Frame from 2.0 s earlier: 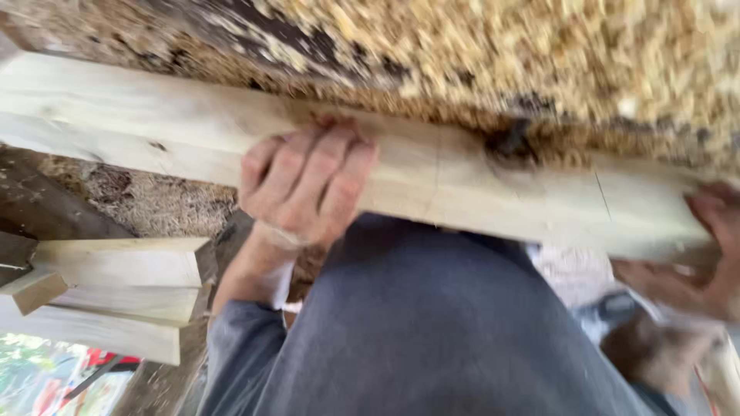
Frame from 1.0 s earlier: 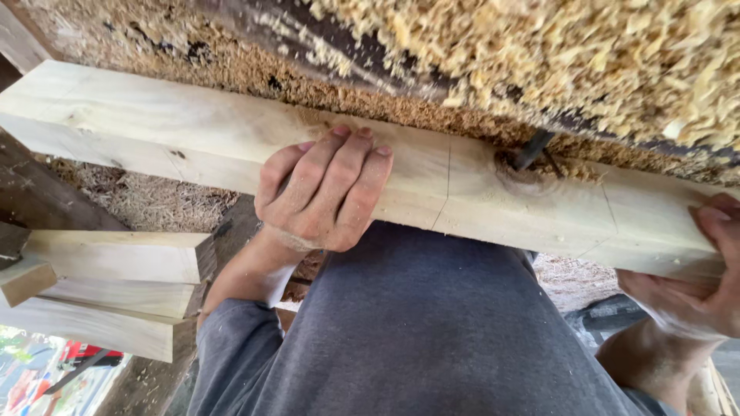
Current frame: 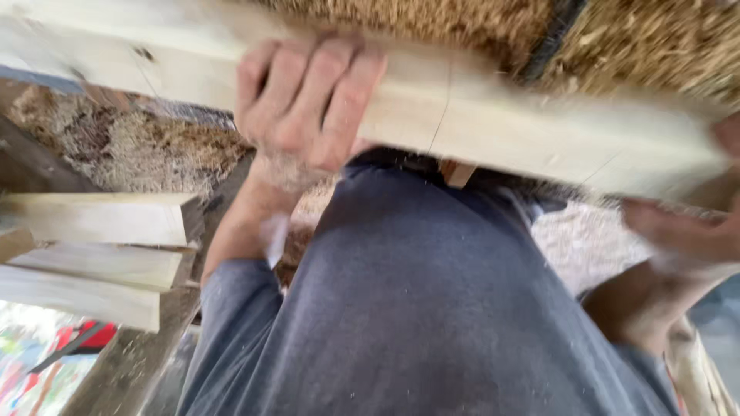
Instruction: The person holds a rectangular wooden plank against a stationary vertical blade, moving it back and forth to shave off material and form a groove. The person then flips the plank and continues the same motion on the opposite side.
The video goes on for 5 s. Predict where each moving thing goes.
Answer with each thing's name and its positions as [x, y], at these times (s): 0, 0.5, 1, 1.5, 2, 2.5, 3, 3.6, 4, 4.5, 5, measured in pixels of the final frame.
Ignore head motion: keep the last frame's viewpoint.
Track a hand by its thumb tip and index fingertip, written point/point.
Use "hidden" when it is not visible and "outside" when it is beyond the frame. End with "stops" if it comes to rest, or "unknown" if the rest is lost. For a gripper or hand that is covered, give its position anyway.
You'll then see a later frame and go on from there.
long pale wooden plank with pencil marks: [410, 102] [387, 90] [392, 93] [376, 74] [374, 76] [362, 86] [353, 86] [334, 81] [353, 55] [349, 71] [397, 76]
left hand: [390, 83]/[366, 42] [373, 73]/[350, 32] [365, 71]/[351, 33] [376, 84]/[345, 24] [364, 71]/[333, 25] [355, 59]/[332, 20] [342, 68]/[314, 28] [339, 84]/[296, 28] [344, 29]/outside [311, 30]/outside [365, 37]/[366, 14]
right hand: [635, 157]/[720, 117] [627, 166]/[696, 139] [620, 176]/[679, 147] [614, 167]/[682, 139] [614, 173]/[679, 143] [589, 176]/[657, 147] [606, 154]/[662, 127] [566, 155]/[637, 126] [608, 130]/[681, 104] [601, 146]/[665, 115] [586, 159]/[653, 123]

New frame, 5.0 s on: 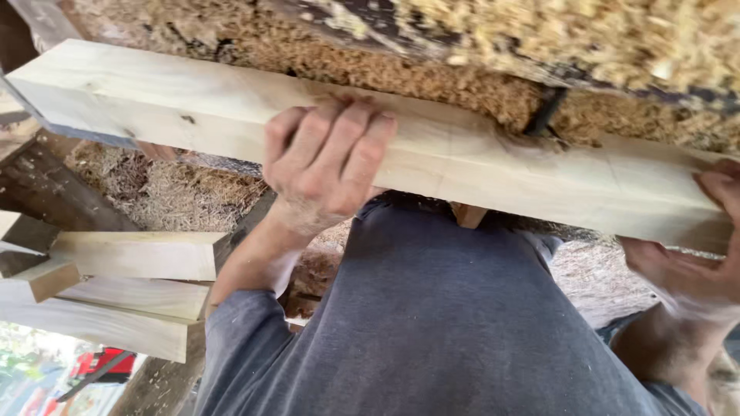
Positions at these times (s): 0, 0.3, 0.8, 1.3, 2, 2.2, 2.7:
long pale wooden plank with pencil marks: [410, 148] [355, 141] [418, 177] [431, 168] [435, 176] [436, 176] [440, 169]
left hand: [383, 122]/[383, 104] [353, 158]/[323, 115] [360, 149]/[356, 132] [372, 169]/[356, 121] [389, 177]/[364, 138] [397, 176]/[366, 133] [394, 178]/[366, 126]
right hand: [590, 216]/[649, 187] [586, 199]/[652, 179] [616, 234]/[680, 212] [612, 219]/[691, 190] [613, 231]/[685, 206] [611, 228]/[680, 202] [633, 221]/[692, 191]

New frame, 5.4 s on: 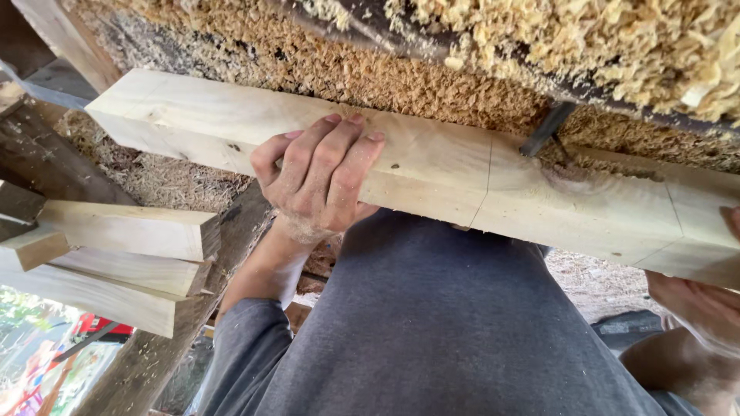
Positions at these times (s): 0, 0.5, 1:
left hand: [406, 176]/[371, 130] [367, 132]/[376, 106] [390, 149]/[377, 138]

